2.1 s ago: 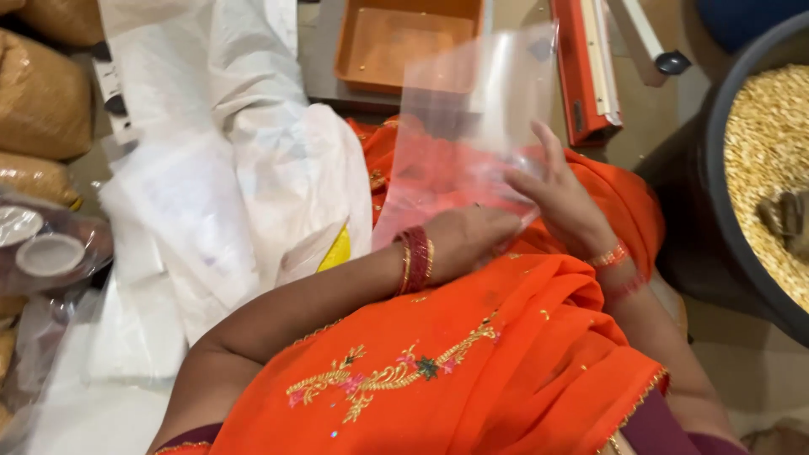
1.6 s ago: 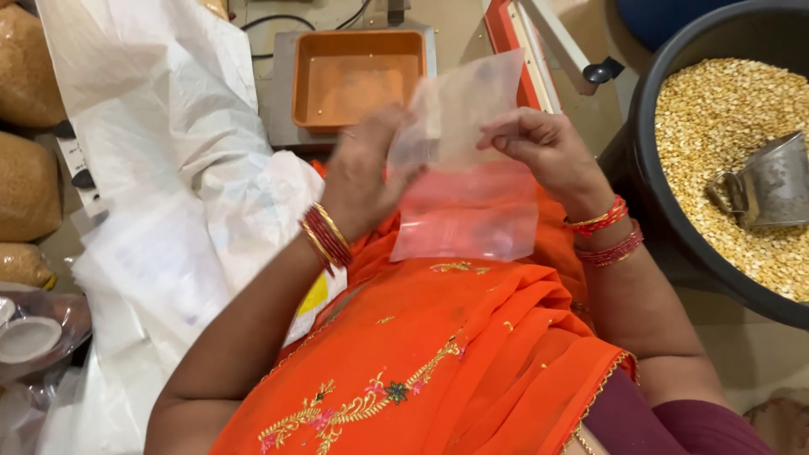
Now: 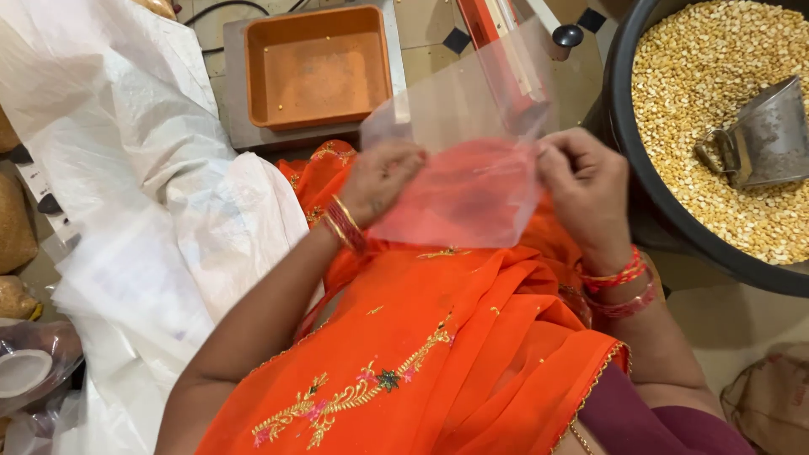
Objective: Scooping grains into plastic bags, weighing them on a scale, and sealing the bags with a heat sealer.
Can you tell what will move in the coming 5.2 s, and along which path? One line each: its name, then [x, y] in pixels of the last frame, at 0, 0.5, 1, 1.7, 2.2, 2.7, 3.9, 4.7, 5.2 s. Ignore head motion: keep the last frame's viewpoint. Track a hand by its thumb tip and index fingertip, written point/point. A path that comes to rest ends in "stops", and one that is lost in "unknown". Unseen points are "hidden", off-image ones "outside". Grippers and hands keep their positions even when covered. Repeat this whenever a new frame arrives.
clear plastic bag: [458, 149] [500, 154] [503, 144] [513, 129] [462, 126] [437, 153] [462, 132] outside [594, 31]
steel scoop mug: [765, 136] [765, 136] [765, 136] [765, 136] [765, 136] [778, 122] [654, 156] outside [789, 4]
left hand: [421, 166]/[420, 160] [343, 179]/[325, 176] [362, 193]/[359, 196] [380, 188]/[375, 190] [460, 135]/[455, 145] [479, 179]/[471, 176] [460, 180]/[471, 135] [679, 60]/[700, 27] [664, 64]/[676, 1]
right hand: [545, 148]/[536, 153] [562, 147]/[555, 156] [589, 149]/[580, 155] [582, 133]/[573, 133] [516, 153]/[514, 151] [705, 99]/[713, 109] [659, 124]/[662, 131] outside [765, 53]/[766, 63]

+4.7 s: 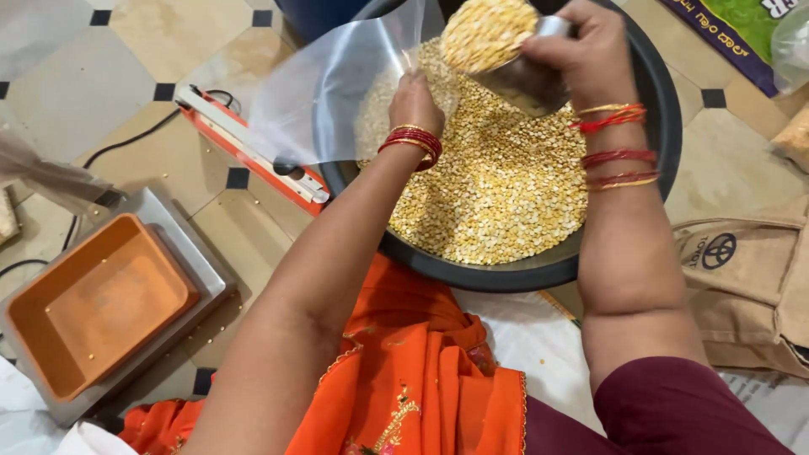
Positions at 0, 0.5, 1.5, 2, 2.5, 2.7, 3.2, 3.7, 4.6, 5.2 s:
clear plastic bag: [348, 88] [344, 123] [393, 142] [406, 133] [408, 110] [406, 112] [410, 124] [419, 110] [431, 117] hidden
steel scoop mug: [508, 57] [464, 41] [487, 88] [442, 62] [509, 144] [497, 137] [453, 72] [504, 96] [536, 116] [536, 116]
left hand: [427, 107]/[425, 74] [419, 115]/[391, 67] [373, 122]/[346, 50] [395, 134]/[365, 64] [368, 140]/[347, 72] [368, 146]/[348, 77] [388, 153]/[365, 81] [382, 151]/[366, 82] [432, 101]/[408, 63] unknown
right hand: [529, 46]/[543, 40] [460, 103]/[465, 111] [519, 85]/[522, 74] [441, 122]/[449, 131] [494, 158]/[490, 148] [495, 126]/[497, 114] [447, 124]/[469, 125] [498, 58]/[522, 52] [471, 52]/[485, 84] [435, 218]/[404, 203]

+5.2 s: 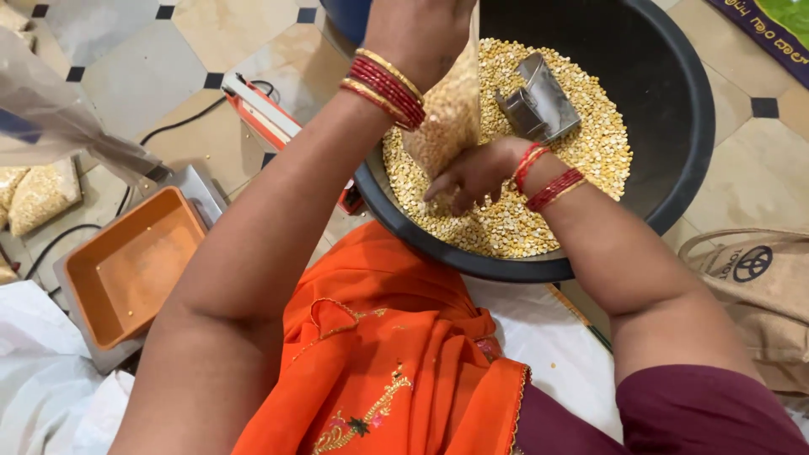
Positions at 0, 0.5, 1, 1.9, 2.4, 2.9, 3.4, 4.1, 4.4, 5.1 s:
steel scoop mug: [540, 101] [540, 101] [540, 101] [540, 101] [540, 101] [543, 100] [496, 172] [313, 170] [8, 271] [112, 235]
right hand: [446, 208]/[418, 191] [464, 174]/[460, 144] [466, 184]/[472, 158] [479, 147]/[490, 141] [486, 140]/[498, 128] [540, 95]/[558, 95] [500, 125]/[502, 124] [396, 75]/[415, 99] [60, 223]/[76, 189] [111, 143]/[139, 149]

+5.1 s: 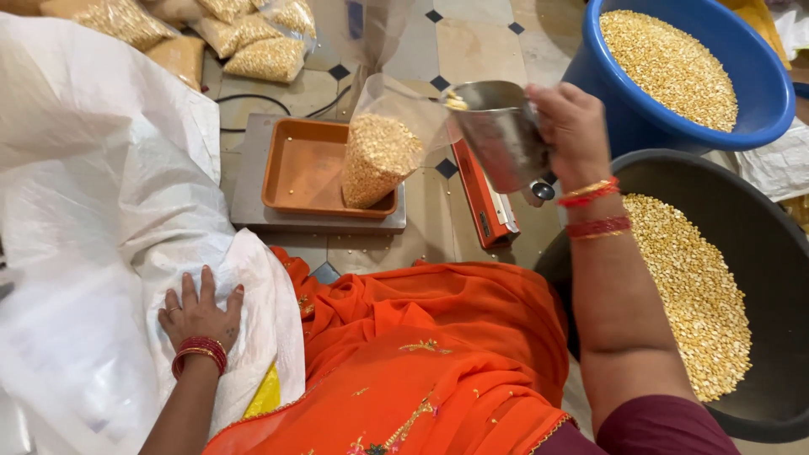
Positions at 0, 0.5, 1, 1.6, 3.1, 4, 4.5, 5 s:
steel scoop mug: [501, 133] [681, 271] [699, 295] stops
right hand: [538, 89]/[545, 104] [682, 255]/[693, 258] [601, 252]/[582, 251] [610, 245]/[620, 250] [448, 107]/[447, 115] [601, 207]/[594, 215] [620, 218]/[617, 222] [600, 260]/[604, 255]

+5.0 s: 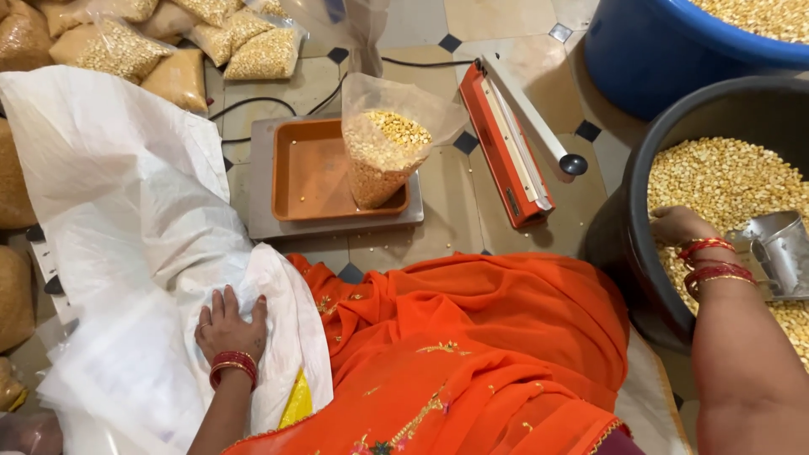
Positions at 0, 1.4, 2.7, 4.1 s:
left hand: [263, 302]/[227, 288] [272, 300]/[238, 284] [275, 295]/[241, 280] [260, 286]/[225, 272]
right hand: [645, 226]/[651, 219] [394, 77]/[397, 92] [536, 46]/[516, 55] unknown

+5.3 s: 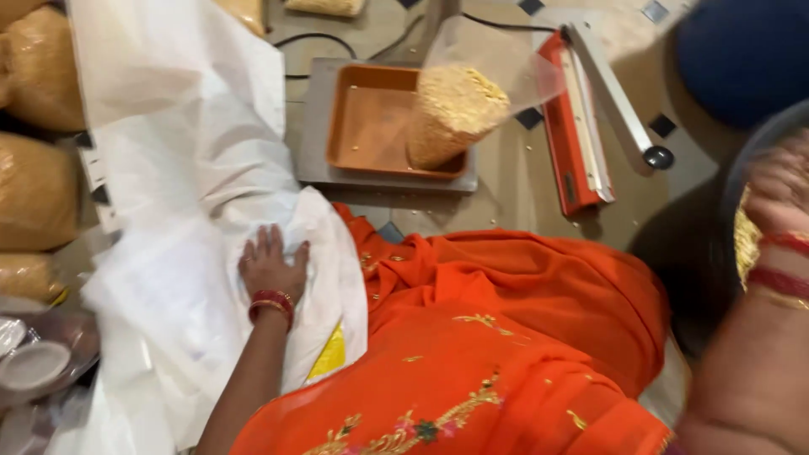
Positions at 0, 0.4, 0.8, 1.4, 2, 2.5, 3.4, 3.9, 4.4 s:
clear plastic bag: [460, 101] [460, 101] [460, 101] [460, 101] [460, 101] [471, 101] [522, 89] [580, 210] [536, 186]
left hand: [306, 249]/[273, 226] [296, 255]/[261, 232] [306, 248]/[270, 216] [466, 223]/[461, 182] [508, 197]/[512, 153] [503, 136]/[493, 113] [597, 27]/[552, 53] [667, 163]/[630, 162] [552, 163]/[548, 151]

